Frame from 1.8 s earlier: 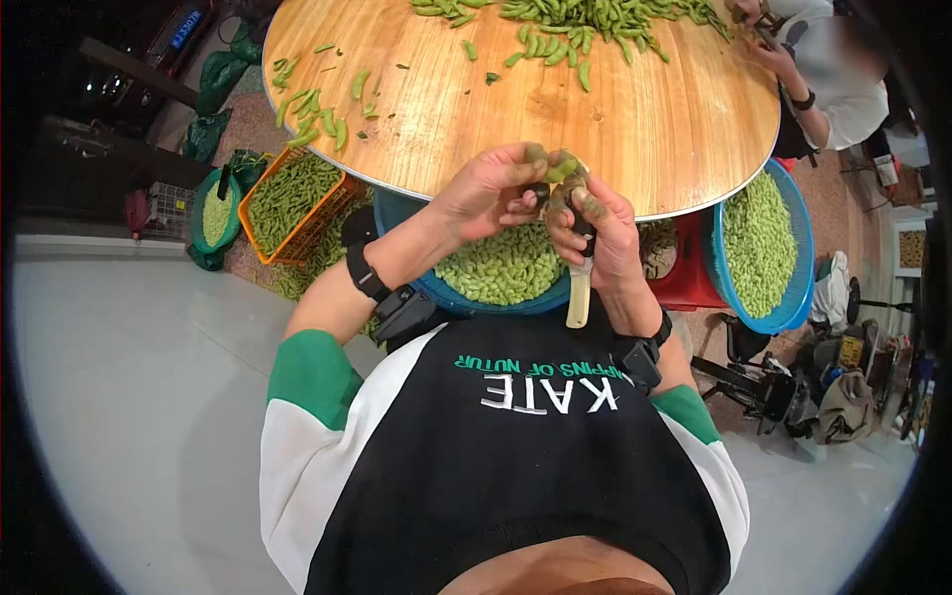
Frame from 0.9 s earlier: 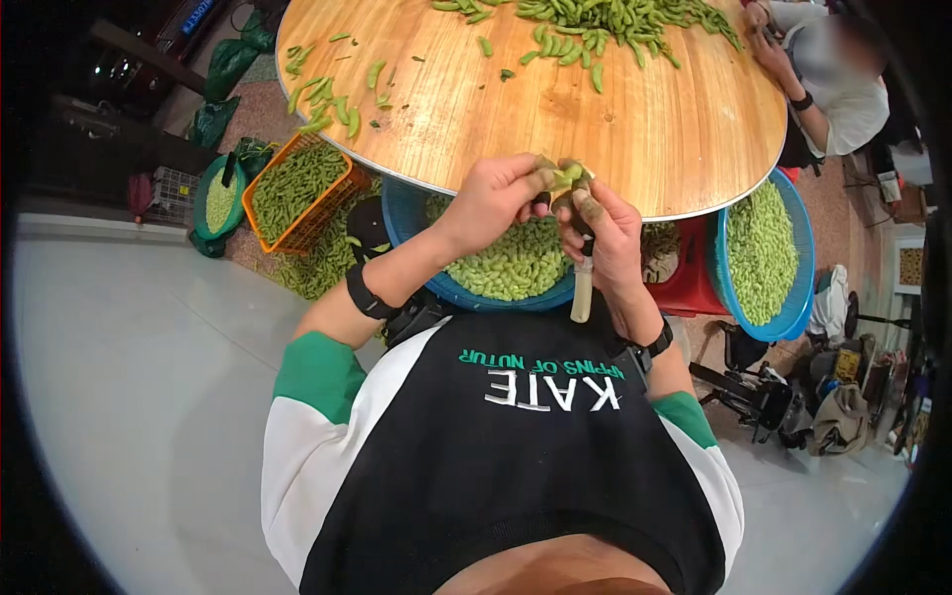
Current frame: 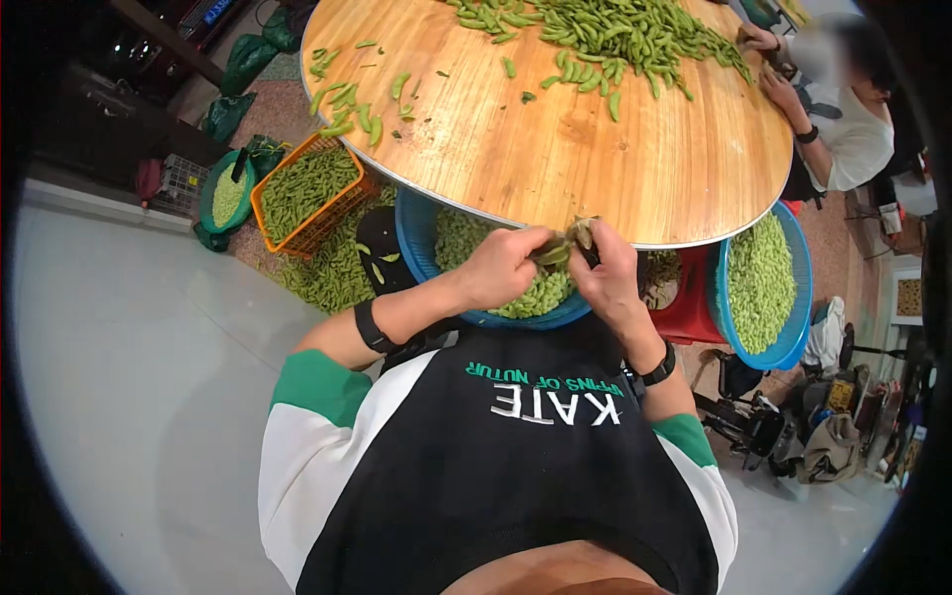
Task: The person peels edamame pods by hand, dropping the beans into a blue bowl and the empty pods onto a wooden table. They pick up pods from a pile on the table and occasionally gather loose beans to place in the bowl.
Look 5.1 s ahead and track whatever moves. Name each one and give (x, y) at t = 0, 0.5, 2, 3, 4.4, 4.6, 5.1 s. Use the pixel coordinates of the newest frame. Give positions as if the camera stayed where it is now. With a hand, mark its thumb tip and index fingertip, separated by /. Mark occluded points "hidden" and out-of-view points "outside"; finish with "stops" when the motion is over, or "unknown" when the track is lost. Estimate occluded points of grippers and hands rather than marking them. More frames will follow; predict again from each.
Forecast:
knife with cream and black handle: (591, 256) (573, 267) (597, 287) (590, 284) (616, 262) (613, 249) (604, 264)
green edamame pod: (553, 253) hidden (447, 73) stops
green edamame pod: (509, 67) (509, 67) (589, 194) (578, 209) hidden (413, 145) (413, 145)
green edamame pod: hidden hidden hidden hidden (566, 78) (594, 120) (595, 168)
short green edamame pod: hidden hidden hidden hidden hidden (553, 181) (545, 217)
left hand: (532, 259)/(544, 248) (457, 103)/(465, 97) (570, 194)/(573, 199) (568, 212)/(554, 218) (566, 89)/(563, 79) (590, 129)/(592, 116) (586, 183)/(581, 178)
right hand: (574, 247)/(581, 236) (546, 267)/(553, 256) (611, 215)/(588, 206) (585, 229)/(577, 211) (623, 211)/(607, 188) (632, 181)/(616, 160) (616, 192)/(594, 175)

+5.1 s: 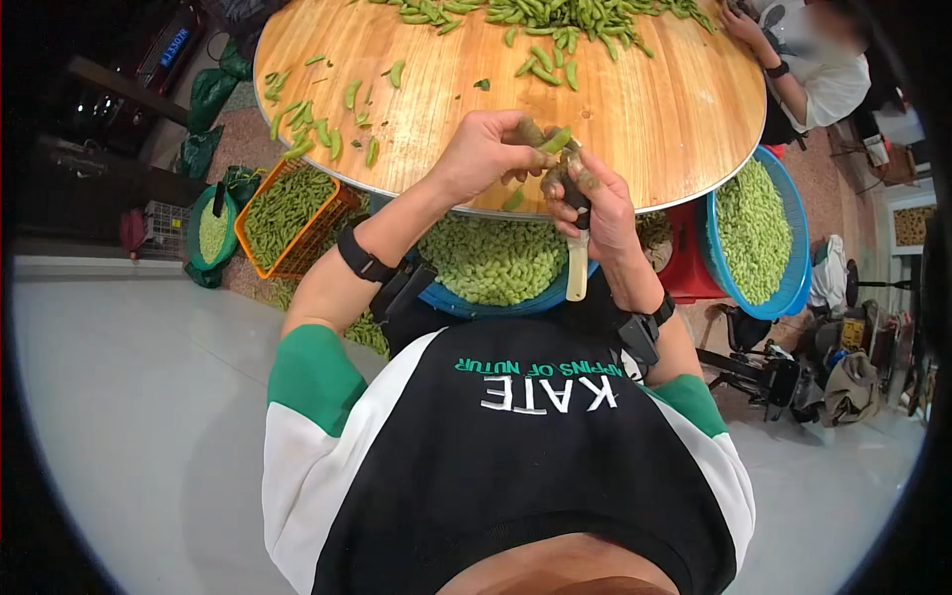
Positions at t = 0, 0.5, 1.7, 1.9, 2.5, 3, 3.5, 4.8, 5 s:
knife with cream and black handle: (580, 238) (581, 253) (578, 260) (576, 264) (581, 275) (571, 280) (577, 271) stops
green edamame pod: (555, 141) (554, 159) (547, 163) (552, 161) (551, 175) (544, 176) (544, 187) (538, 202) (539, 200)
left hand: (548, 158)/(542, 154) (546, 176)/(538, 175) (537, 180)/(533, 181) (543, 177)/(532, 173) (535, 193)/(532, 179) (529, 198)/(518, 193) (528, 204)/(522, 202) (525, 219)/(519, 213) (530, 213)/(527, 225)
right hand: (579, 163)/(555, 149) (579, 182)/(553, 173) (571, 187)/(543, 180) (574, 184)/(549, 181) (579, 194)/(549, 182) (571, 199)/(539, 172) (571, 202)/(549, 191) (554, 212)/(536, 193) (556, 211)/(538, 192)

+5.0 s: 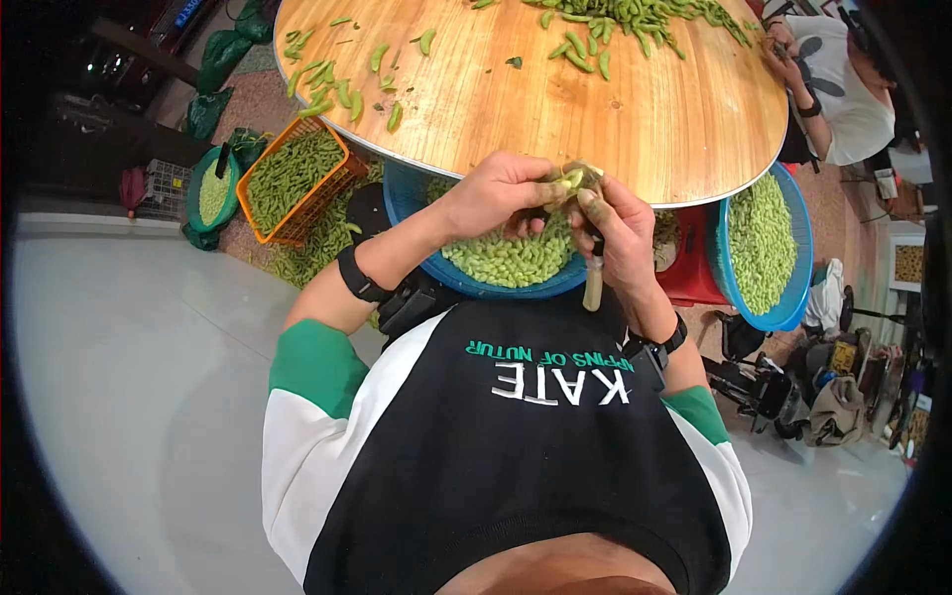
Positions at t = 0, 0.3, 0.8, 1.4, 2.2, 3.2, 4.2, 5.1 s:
knife with cream and black handle: (597, 256) (605, 256) (587, 225) (577, 244) (580, 245) (592, 272) (576, 272) (581, 237)
green edamame pod: (570, 181) (568, 191) (556, 218) (544, 228) (533, 229) hidden (378, 128) (378, 128)
short green edamame pod: hidden hidden (538, 179) (538, 179) (538, 179) (538, 179) (551, 190) (549, 207)
left hand: (560, 194)/(554, 206) (556, 209)/(546, 206) (536, 228)/(536, 227) (535, 241)/(543, 235) (531, 234)/(536, 226) (404, 160)/(419, 146) (544, 190)/(544, 192) (537, 193)/(539, 199)
right hand: (586, 195)/(569, 173) (572, 200)/(568, 180) (565, 221)/(571, 202) (548, 237)/(560, 227) (553, 236)/(557, 224) (560, 237)/(549, 231) (567, 214)/(548, 182) (555, 230)/(552, 189)

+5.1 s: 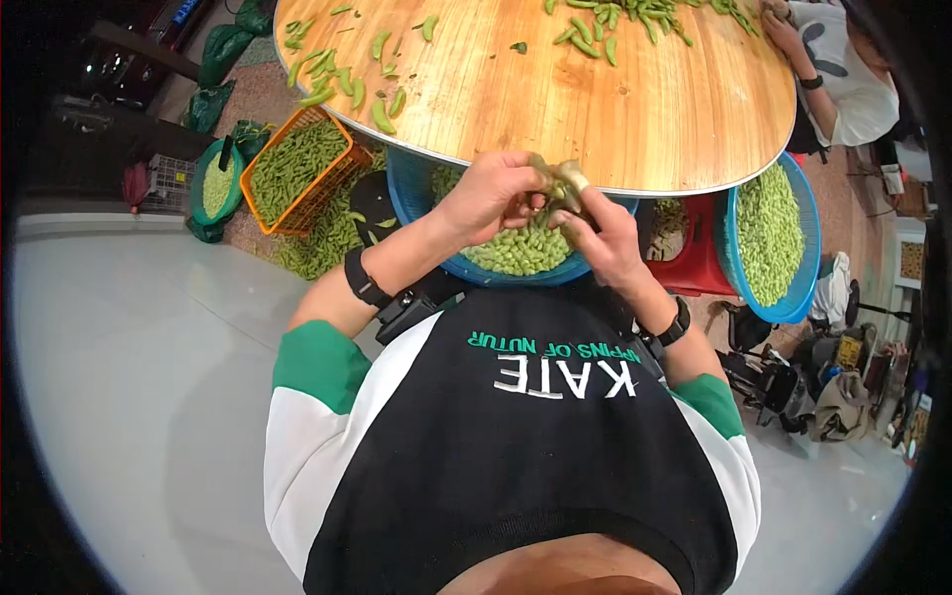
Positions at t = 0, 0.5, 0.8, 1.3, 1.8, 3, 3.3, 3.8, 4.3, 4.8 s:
knife with cream and black handle: (589, 223) (583, 223) (582, 218) (634, 209) (612, 220) (608, 239) (607, 231) (590, 199) (593, 208) (567, 233)
short green edamame pod: (556, 193) (485, 210) hidden hidden hidden hidden hidden hidden hidden hidden
green edamame pod: hidden hidden (575, 28) (603, 52) (607, 115) (596, 131) (591, 149) (563, 189) (560, 203) hidden
left hand: (543, 178)/(546, 185) (471, 209)/(471, 213) (510, 91)/(506, 84) (594, 64)/(587, 60) (582, 126)/(580, 129) (572, 146)/(567, 150) (568, 160)/(565, 160) (553, 201)/(546, 196) (546, 211)/(551, 202) (540, 68)/(545, 54)
right hand: (562, 216)/(559, 175) (560, 217)/(553, 198) (555, 222)/(548, 194) (646, 143)/(628, 120) (616, 146)/(593, 133) (611, 159)/(590, 149) (589, 162)/(592, 140) (575, 191)/(582, 179) (574, 199)/(582, 186) (540, 235)/(552, 221)

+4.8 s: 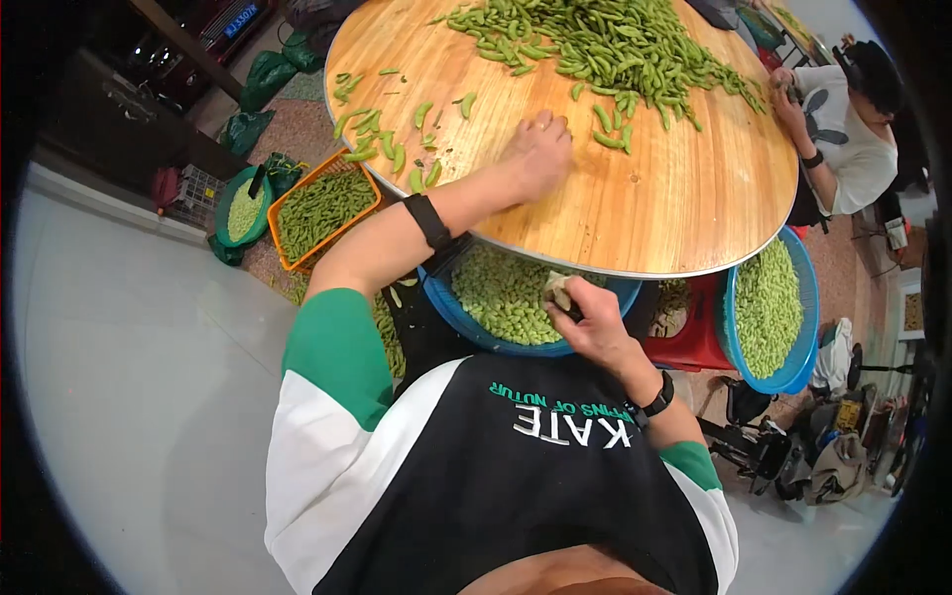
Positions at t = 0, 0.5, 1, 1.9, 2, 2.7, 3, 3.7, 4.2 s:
knife with cream and black handle: (573, 309) (601, 288) (633, 267) (632, 272) (632, 272) (607, 295) (606, 300) (609, 312) (610, 323)
green edamame pod: hidden hidden hidden (510, 63) (530, 84) (604, 205) (600, 213) (598, 228) (601, 238)
bunch of empty edamame shells: (370, 137) (359, 162) hidden hidden hidden hidden hidden hidden hidden
handful of green edamame pods: hidden hidden (509, 53) (557, 136) stops
left hand: (563, 156)/(568, 142) (378, 134)/(362, 125) (508, 49)/(501, 38) (502, 62)/(500, 50) (520, 85)/(518, 74) (593, 198)/(602, 195) (581, 220)/(587, 220) (585, 238)/(581, 240) (582, 249)/(579, 246)
right hand: (549, 309)/(561, 298) (578, 283)/(586, 276) (631, 221)/(629, 218) (633, 223)/(626, 213) (633, 224)/(625, 214) (614, 227)/(595, 213) (613, 238)/(597, 221) (613, 249)/(593, 233) (621, 253)/(607, 247)

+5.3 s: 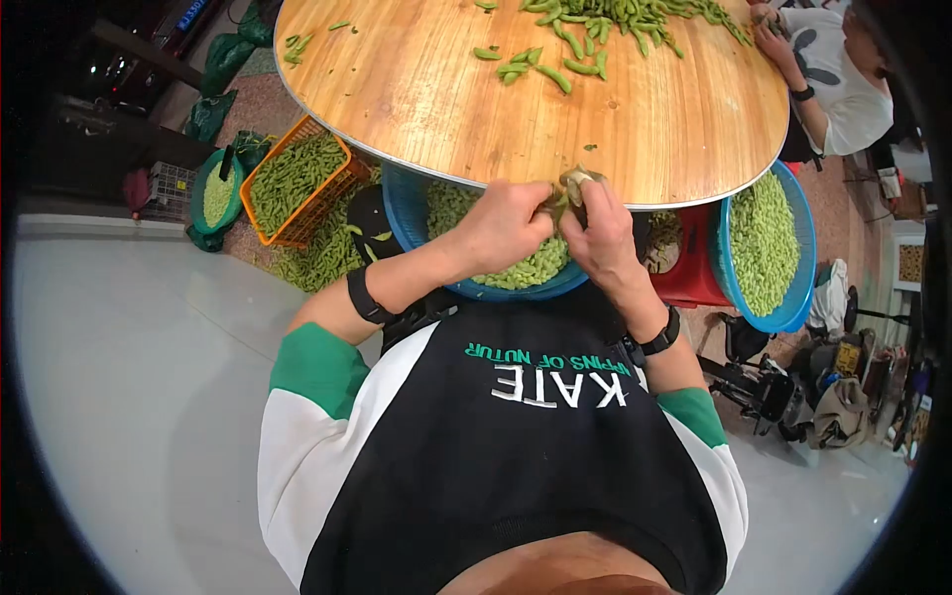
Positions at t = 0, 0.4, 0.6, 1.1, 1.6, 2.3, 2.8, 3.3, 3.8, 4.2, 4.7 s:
knife with cream and black handle: (580, 216) (562, 239) (553, 240) (585, 255) (572, 240) (570, 235) (577, 248) (586, 236) (583, 235) (572, 237) (575, 241)
green edamame pod: (559, 202) (438, 220) hidden hidden hidden hidden hidden hidden hidden hidden hidden
short green edamame pod: (486, 54) (486, 54) (486, 54) (458, 58) (547, 151) (551, 189) (487, 170) hidden hidden hidden hidden
green edamame pod: hidden hidden hidden hidden hidden hidden hidden (519, 67) (470, 77) (554, 154) (553, 166)
left hand: (545, 214)/(543, 212) (415, 221)/(418, 214) (408, 118)/(418, 106) (456, 58)/(449, 52) (538, 165)/(537, 165) (536, 174)/(537, 181) (472, 179)/(474, 173) (515, 67)/(515, 59) (471, 80)/(463, 83) (545, 154)/(546, 156) (547, 156)/(553, 156)
right hand: (568, 207)/(576, 175) (547, 244)/(550, 227) (535, 245)/(541, 230) (564, 209)/(549, 188) (563, 176)/(542, 153) (558, 207)/(552, 166) (558, 209)/(552, 189) (575, 184)/(562, 165) (573, 182)/(559, 164) (568, 169)/(548, 141) (571, 181)/(554, 147)

